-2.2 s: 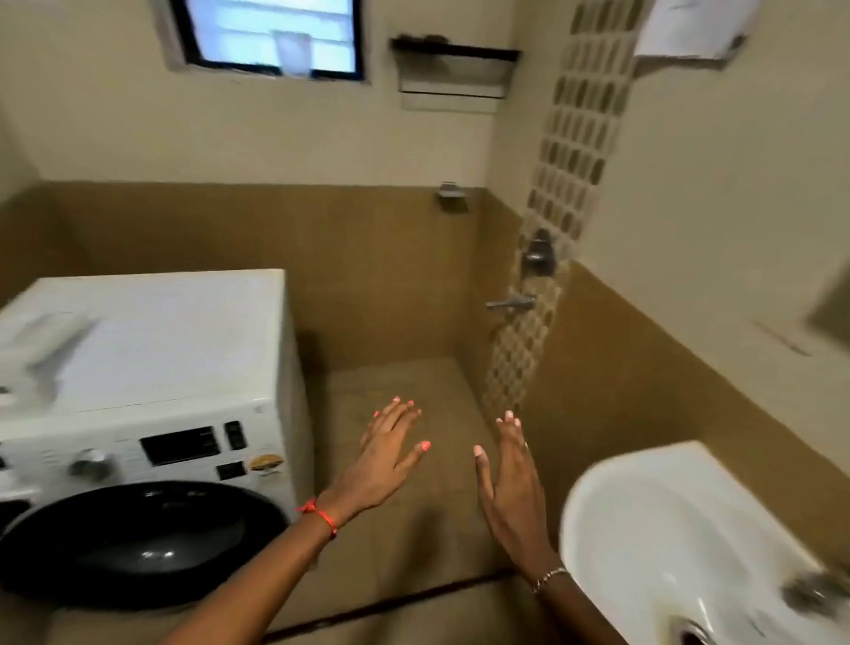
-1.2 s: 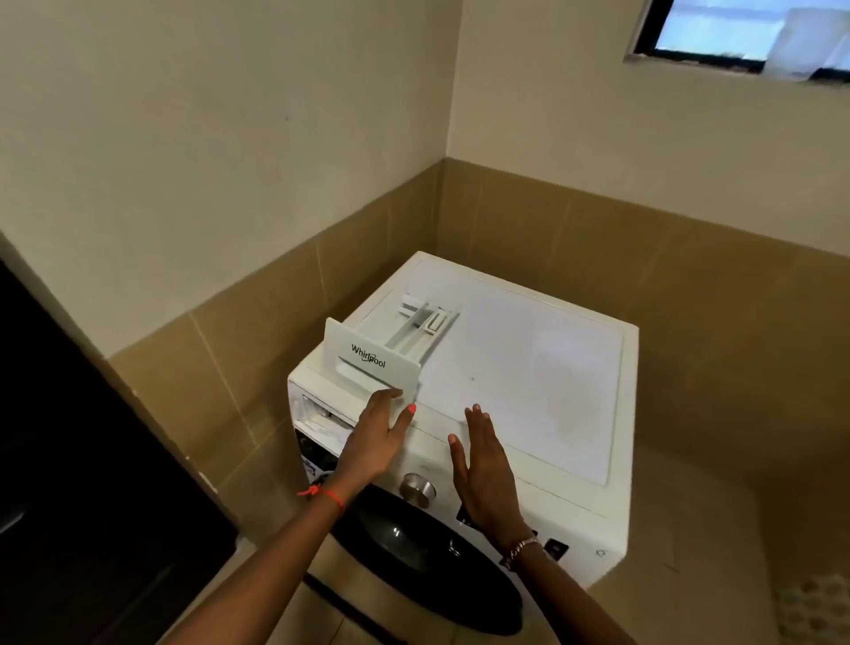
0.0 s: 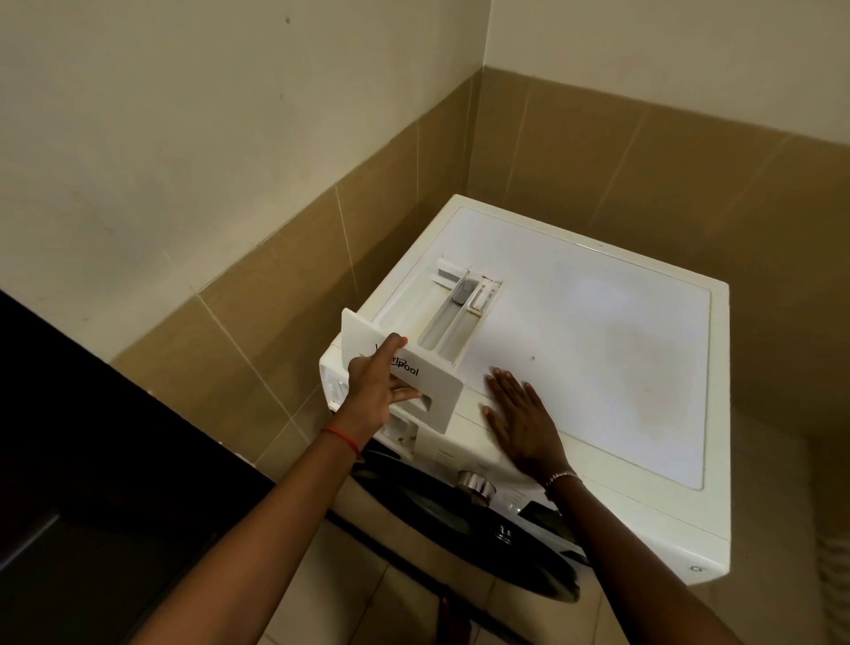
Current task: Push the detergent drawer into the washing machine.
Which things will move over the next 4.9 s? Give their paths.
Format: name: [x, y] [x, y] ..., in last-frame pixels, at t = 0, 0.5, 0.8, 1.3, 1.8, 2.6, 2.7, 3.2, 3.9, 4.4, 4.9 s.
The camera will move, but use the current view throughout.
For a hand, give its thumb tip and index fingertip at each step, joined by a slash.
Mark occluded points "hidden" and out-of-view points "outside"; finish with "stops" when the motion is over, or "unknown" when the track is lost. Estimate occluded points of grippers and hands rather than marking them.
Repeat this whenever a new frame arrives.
white detergent drawer: [428, 339] [328, 427] [310, 480] [330, 485] [316, 470] [329, 470] [331, 469] [333, 469] [337, 463] [351, 448] [378, 420]
left hand: [407, 341]/[399, 349] [275, 480]/[277, 472] [243, 564]/[255, 555] [258, 567]/[263, 565] [245, 543]/[254, 531] [255, 541]/[263, 532] [258, 537]/[267, 527] [273, 542]/[279, 534] [284, 525]/[286, 518] [307, 487]/[308, 482] [359, 412]/[362, 401]

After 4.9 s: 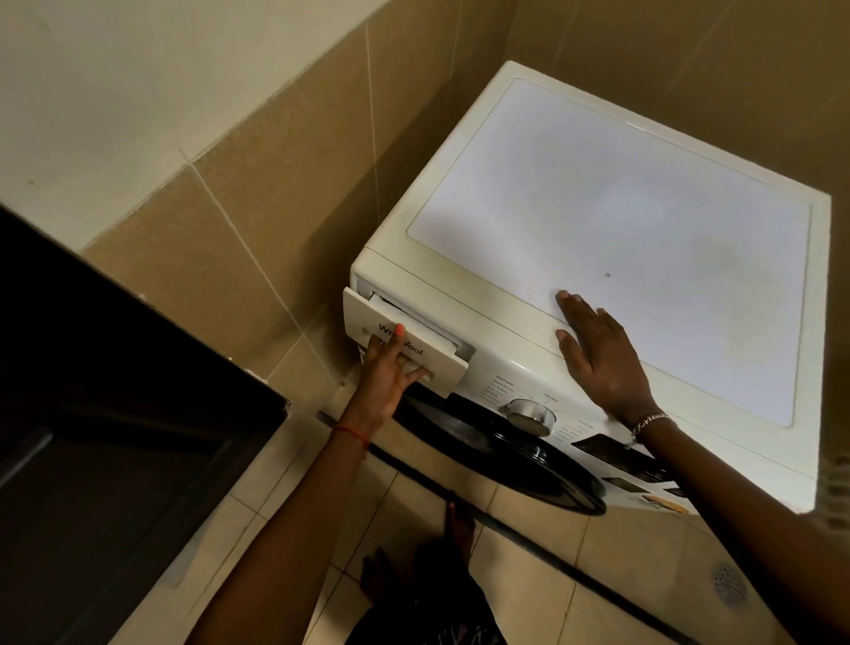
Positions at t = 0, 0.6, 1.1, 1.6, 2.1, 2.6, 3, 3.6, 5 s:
white detergent drawer: [406, 339] [411, 335] [395, 355] [374, 387] [380, 378] [403, 342] [409, 332] [404, 337] [384, 370]
left hand: [401, 331]/[401, 319] [420, 302]/[410, 306] [380, 359]/[377, 343] [350, 425]/[361, 398] [365, 403]/[366, 388] [392, 343]/[398, 331] [405, 319]/[406, 313] [395, 334]/[395, 323] [354, 404]/[363, 387]

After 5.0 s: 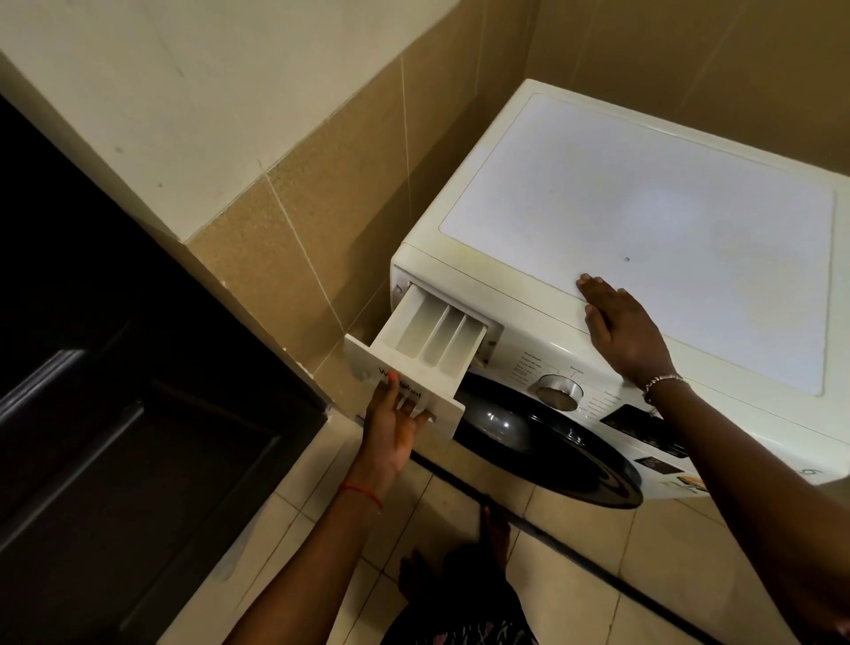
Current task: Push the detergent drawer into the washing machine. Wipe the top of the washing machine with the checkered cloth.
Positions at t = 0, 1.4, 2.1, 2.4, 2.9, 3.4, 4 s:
white detergent drawer: [421, 348] [443, 321] [431, 310] [431, 310] hidden hidden hidden
left hand: [396, 377]/[402, 365] [442, 303]/[422, 302] [523, 257]/[496, 240] [649, 241]/[613, 218] outside outside outside
right hand: [591, 309]/[580, 281] [589, 306]/[579, 278] [602, 297]/[586, 293] [668, 285]/[652, 289] outside outside outside

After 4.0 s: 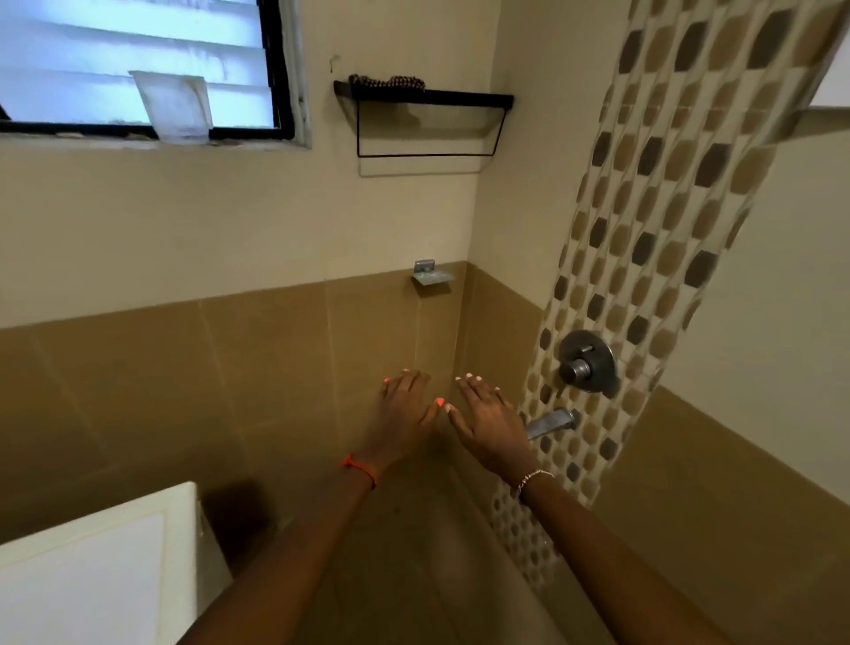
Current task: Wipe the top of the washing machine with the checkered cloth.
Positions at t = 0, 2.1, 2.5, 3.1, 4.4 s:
checkered cloth: [386, 82] hidden [388, 72] [403, 100] [394, 623]

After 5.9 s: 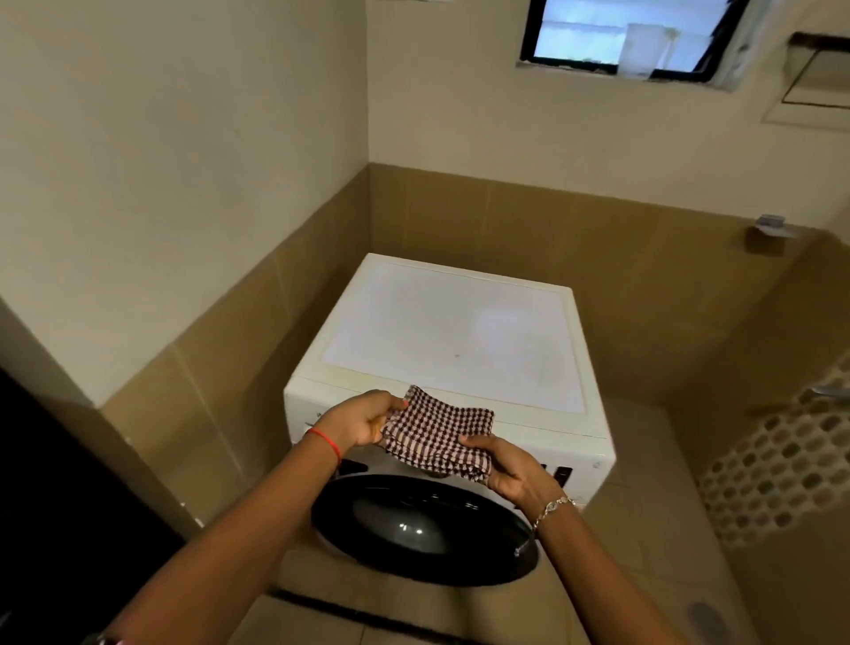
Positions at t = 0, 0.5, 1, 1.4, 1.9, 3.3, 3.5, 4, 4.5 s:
checkered cloth: [440, 434] [379, 357] [321, 365] [336, 344] [361, 285] [431, 270] [402, 287] [416, 300] [400, 339]
left hand: [404, 410]/[415, 415] [305, 374]/[314, 378] [286, 356]/[289, 360] [299, 340]/[298, 337] [349, 302]/[334, 289] [376, 292]/[364, 275] [378, 294]/[367, 277] [377, 313]/[370, 297] [368, 336]/[361, 319]
right hand: [456, 448]/[449, 440] [382, 357]/[379, 339] [303, 367]/[305, 352] [304, 345]/[312, 345] [341, 280]/[343, 273] [415, 267]/[422, 258] [384, 288]/[386, 280] [395, 299]/[400, 290] [377, 339]/[384, 328]

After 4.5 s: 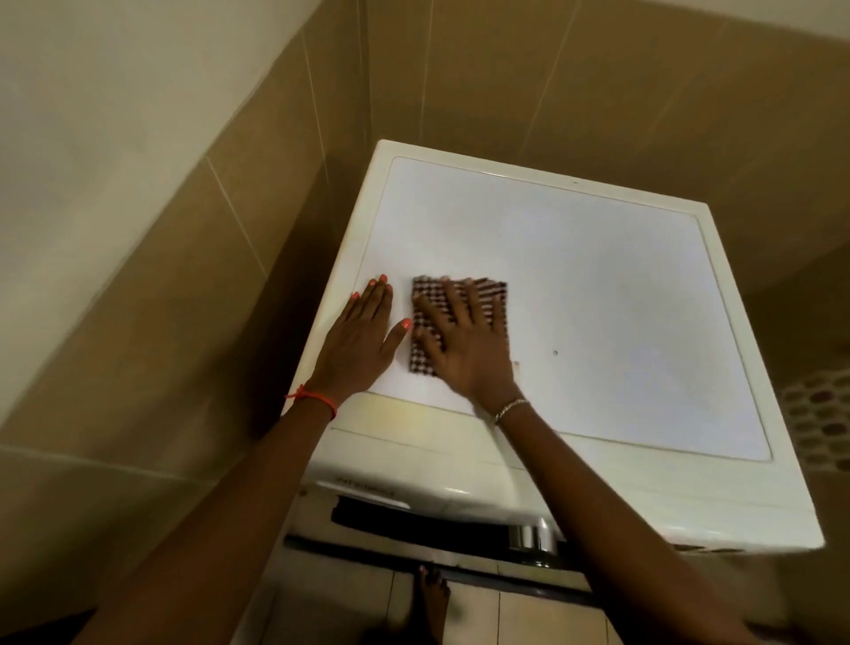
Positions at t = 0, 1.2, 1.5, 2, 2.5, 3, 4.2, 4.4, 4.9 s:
checkered cloth: [460, 324] [521, 400] [587, 337] [592, 291] [582, 242] [569, 212] [698, 245] [643, 237] [705, 283]
left hand: [406, 324]/[387, 283] [453, 361]/[415, 314] [477, 320]/[443, 285] [492, 255]/[466, 217] [507, 222]/[479, 191] [505, 225]/[481, 190] [515, 236]/[485, 201] [540, 254]/[507, 219] [542, 291]/[508, 266]
right hand: [422, 329]/[427, 298] [484, 403]/[483, 360] [551, 331]/[558, 305] [562, 283]/[567, 266] [556, 235]/[558, 218] [547, 211]/[544, 193] [674, 242]/[674, 224] [615, 232]/[614, 218] [674, 279]/[677, 255]

